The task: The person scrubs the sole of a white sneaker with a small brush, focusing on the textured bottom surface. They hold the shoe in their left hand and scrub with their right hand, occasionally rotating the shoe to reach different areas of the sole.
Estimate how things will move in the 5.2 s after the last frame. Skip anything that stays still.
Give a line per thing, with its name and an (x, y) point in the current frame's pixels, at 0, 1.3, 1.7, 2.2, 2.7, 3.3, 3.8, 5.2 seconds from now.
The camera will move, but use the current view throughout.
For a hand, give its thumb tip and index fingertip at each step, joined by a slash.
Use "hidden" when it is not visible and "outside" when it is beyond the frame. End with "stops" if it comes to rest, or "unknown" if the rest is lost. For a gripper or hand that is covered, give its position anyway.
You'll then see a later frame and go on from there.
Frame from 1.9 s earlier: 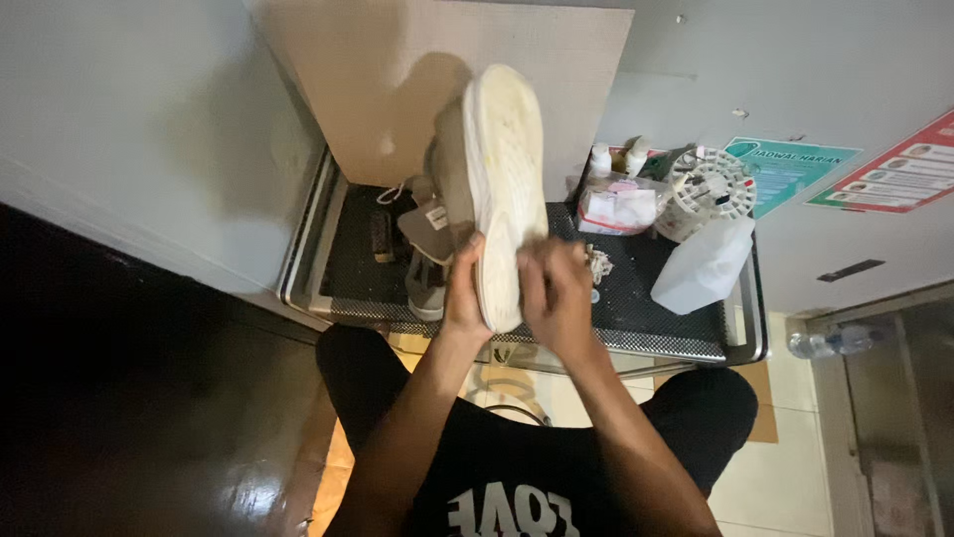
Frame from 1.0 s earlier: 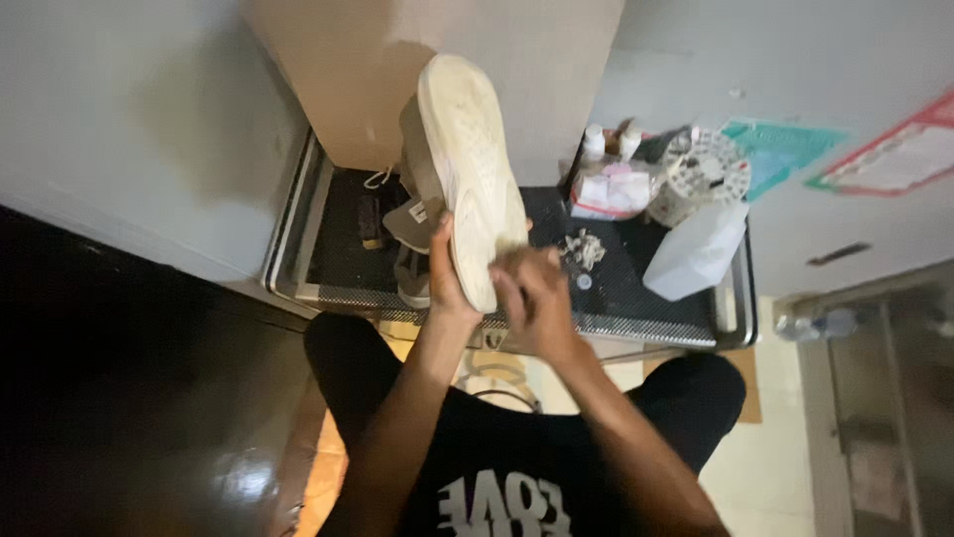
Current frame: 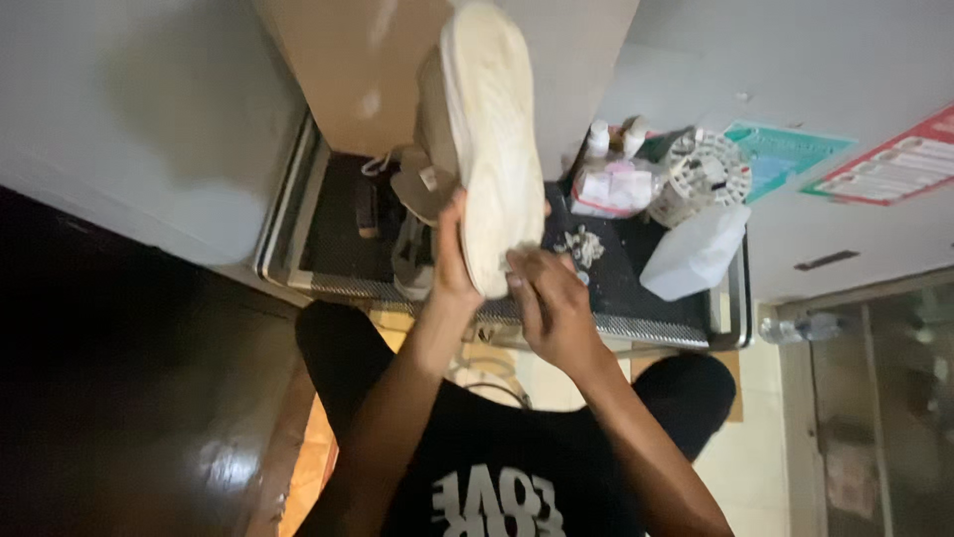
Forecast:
beige sneaker with white sole: (489, 149) (532, 185) (539, 190) (520, 184) (534, 185) (528, 190) (536, 190) (528, 208)
small grey-white scrubbing wad: (514, 260) (542, 212) (568, 204) (551, 205) (585, 228) (591, 244) (591, 244) hidden
white plastic jug: (695, 252) (695, 252) (695, 252) (695, 252) (695, 252) (695, 252) (671, 263) (680, 256)
left hand: (493, 201)/(519, 195) (505, 191)/(544, 188) (509, 195)/(553, 196) (501, 191)/(534, 189) (524, 202)/(552, 198) (518, 196)/(549, 205) (531, 204)/(549, 207) (517, 212)/(545, 225)
right hand: (514, 281)/(504, 269) (538, 224)/(541, 220) (577, 209)/(571, 211) (561, 226)/(558, 237) (594, 233)/(587, 240) (615, 257)/(625, 242) (660, 285)/(718, 279) (575, 253)/(580, 236)

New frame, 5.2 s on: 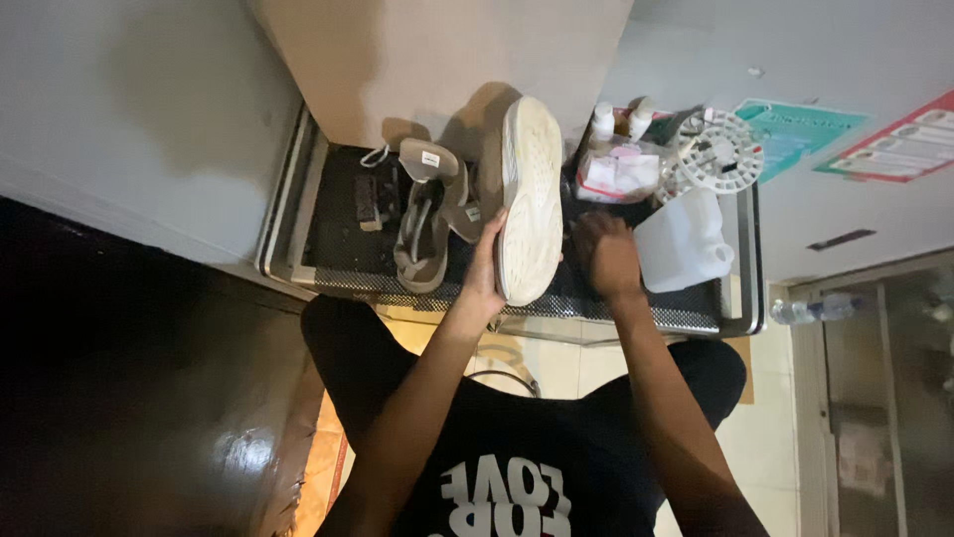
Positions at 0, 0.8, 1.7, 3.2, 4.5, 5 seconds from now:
beige sneaker with white sole: (525, 198) (522, 195) (527, 195) (518, 191) (484, 154) (503, 161)
small grey-white scrubbing wad: hidden (538, 245) (547, 224) (537, 215) (533, 219) (550, 177)
left hand: (513, 203)/(544, 215) (515, 197)/(541, 204) (498, 201)/(538, 203) (504, 208)/(526, 211) (469, 195)/(500, 181) (491, 215)/(513, 215)
right hand: (575, 242)/(580, 224) (531, 262)/(530, 253) (549, 240)/(556, 245) (539, 243)/(540, 245) (542, 234)/(534, 231) (553, 202)/(552, 205)

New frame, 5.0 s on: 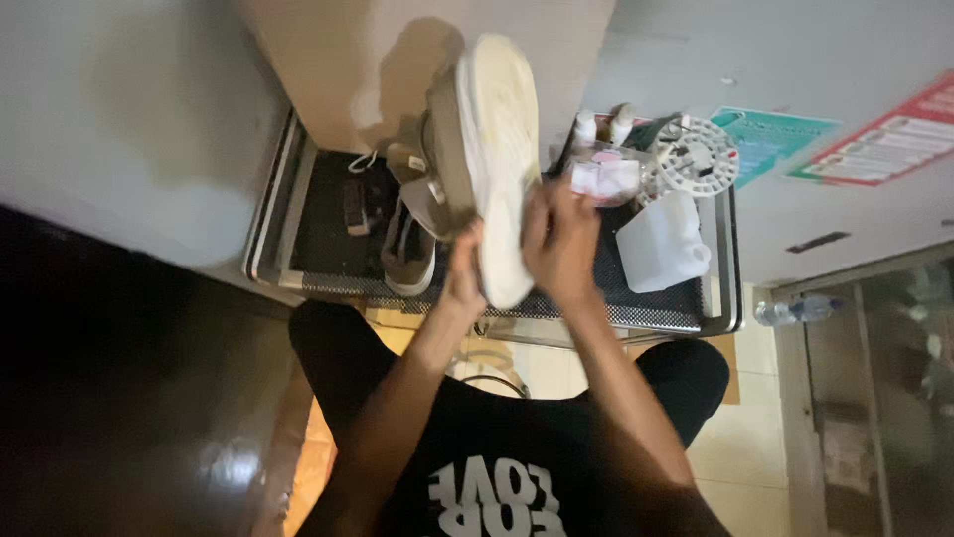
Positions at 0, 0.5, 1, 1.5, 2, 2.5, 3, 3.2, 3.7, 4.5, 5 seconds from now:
beige sneaker with white sole: (492, 167) (502, 174) (510, 170) (495, 160) (506, 175) (517, 175) (522, 191) (504, 173) (498, 179) (509, 183) (520, 189)
small grey-white scrubbing wad: (537, 182) (542, 169) (554, 183) (535, 221) (555, 226) (512, 283) (564, 201) (534, 256) (538, 254) (519, 233) (536, 239)
left hand: (480, 220)/(502, 220) (496, 216)/(519, 215) (493, 199)/(527, 187) (480, 194)/(511, 187) (482, 196)/(526, 183) (480, 211)/(525, 204) (496, 222)/(538, 216) (487, 206)/(522, 203) (490, 213)/(513, 212) (477, 204)/(513, 204) (500, 184)/(533, 190)
right hand: (540, 206)/(538, 209) (548, 191)/(543, 192) (559, 196)/(558, 210) (540, 242)/(537, 247) (565, 241)/(562, 251) (508, 310)/(518, 310) (574, 214)/(572, 218) (526, 272)/(529, 277) (536, 270)/(537, 255) (527, 255)/(517, 229) (534, 251)/(536, 246)

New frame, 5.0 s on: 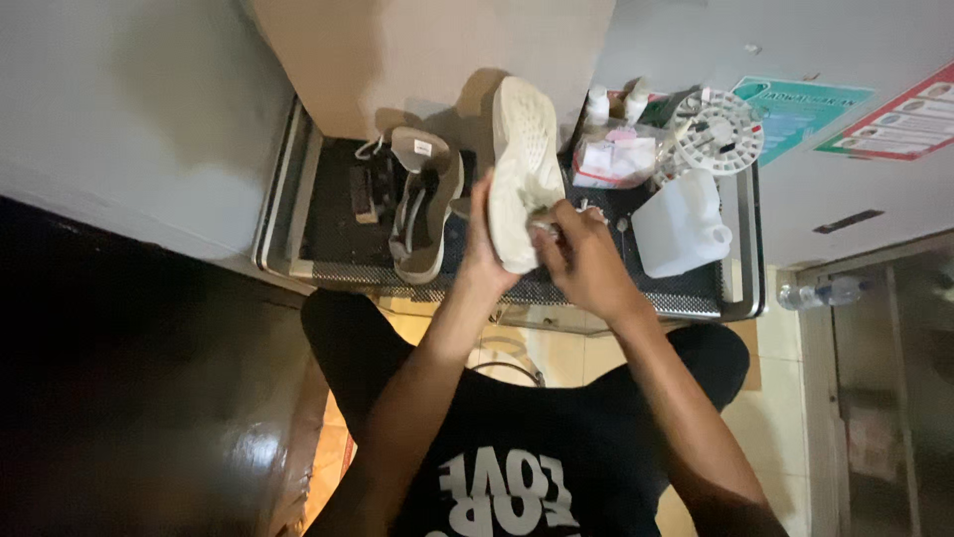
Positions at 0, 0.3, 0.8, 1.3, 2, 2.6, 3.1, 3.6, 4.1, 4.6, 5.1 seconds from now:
beige sneaker with white sole: (525, 173) (547, 186) (541, 180) (521, 168) (535, 173) (514, 161) (525, 183) (540, 189) (538, 205) (530, 214) (521, 247)
small grey-white scrubbing wad: (541, 225) (576, 177) (544, 198) (542, 222) (573, 195) (539, 238) (547, 220) (565, 192) (584, 163) (553, 207) (555, 210)
left hand: (504, 168)/(539, 173) (531, 179)/(564, 188) (507, 186)/(550, 186) (506, 194)/(537, 193) (530, 203)/(551, 206) (506, 203)/(531, 199) (517, 202)/(545, 209) (523, 190)/(552, 197) (509, 199)/(549, 206) (506, 200)/(544, 223) (502, 201)/(503, 226)
right hand: (540, 237)/(542, 232) (583, 188)/(583, 192) (542, 223)/(543, 225) (547, 238)/(541, 226) (570, 210)/(576, 211) (539, 256)/(540, 251) (548, 226)/(550, 243) (539, 222)/(545, 241) (609, 138)/(598, 122) (556, 209)/(549, 222) (569, 188)/(558, 203)

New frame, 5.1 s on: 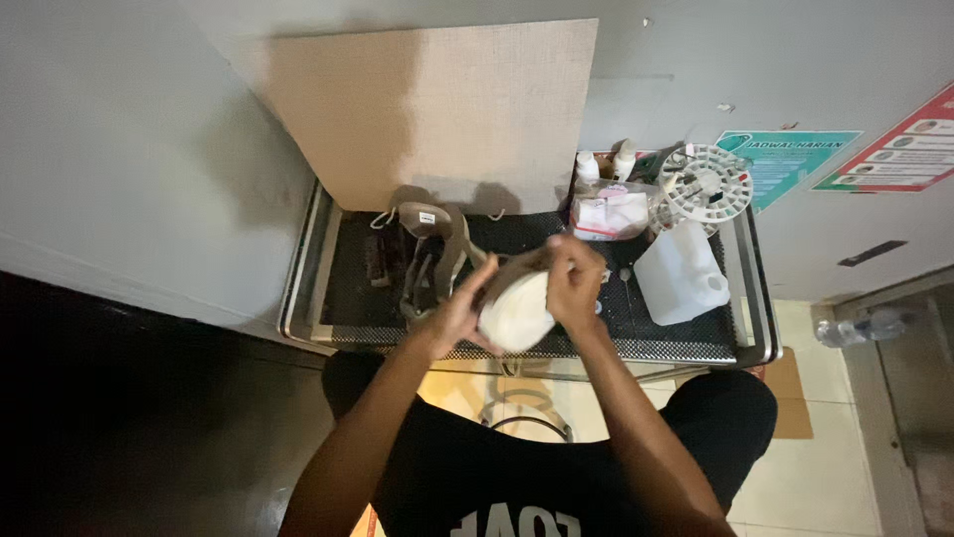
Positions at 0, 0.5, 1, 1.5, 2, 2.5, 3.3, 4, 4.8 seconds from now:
beige sneaker with white sole: (519, 303) (508, 283) (506, 277) (511, 264) (516, 261) (518, 266) (504, 274) (509, 268) (500, 265)
small grey-white scrubbing wad: (544, 267) (548, 268) (551, 269) (525, 258) (519, 256) (524, 248) (513, 326) (532, 280) (523, 274)
left hand: (495, 262)/(504, 282) (523, 288)/(484, 264) (484, 237)/(515, 227) (492, 246)/(530, 228) (483, 253)/(536, 227) (496, 264)/(538, 233) (477, 266)/(509, 223) (490, 274)/(512, 224) (475, 242)/(483, 227)
right hand: (556, 246)/(549, 259) (560, 254)/(546, 277) (548, 283)/(560, 268) (527, 274)/(529, 276) (515, 274)/(519, 280) (536, 272)/(534, 259) (511, 329)/(514, 321) (537, 293)/(537, 301) (529, 288)/(529, 300)

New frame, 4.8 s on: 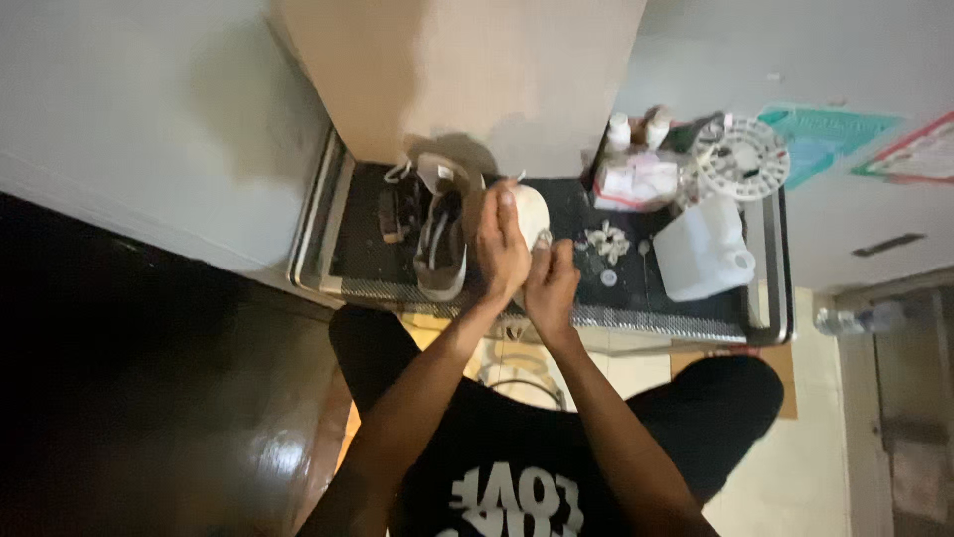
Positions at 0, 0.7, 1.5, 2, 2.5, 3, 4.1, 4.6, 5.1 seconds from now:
beige sneaker with white sole: (526, 227) (518, 239) (520, 240) (520, 229) (519, 250) (536, 248) (530, 248) (526, 250) (519, 254)
small grey-white scrubbing wad: (544, 239) (544, 251) (545, 265) (548, 258) (553, 255) (559, 250) (550, 255) (549, 267) (542, 261)
left hand: (503, 201)/(511, 186) (493, 207)/(503, 192) (492, 203)/(501, 188) (505, 210)/(509, 194) (503, 211)/(510, 207) (530, 212)/(546, 208) (510, 207)/(524, 202) (501, 214)/(513, 212) (485, 222)/(500, 220)
right hand: (549, 253)/(548, 265) (553, 259)/(553, 276) (547, 277)/(546, 260) (550, 264)/(549, 278) (557, 258)/(555, 273) (572, 259)/(562, 269) (551, 268)/(549, 279) (553, 274)/(549, 279) (548, 266)/(545, 271)

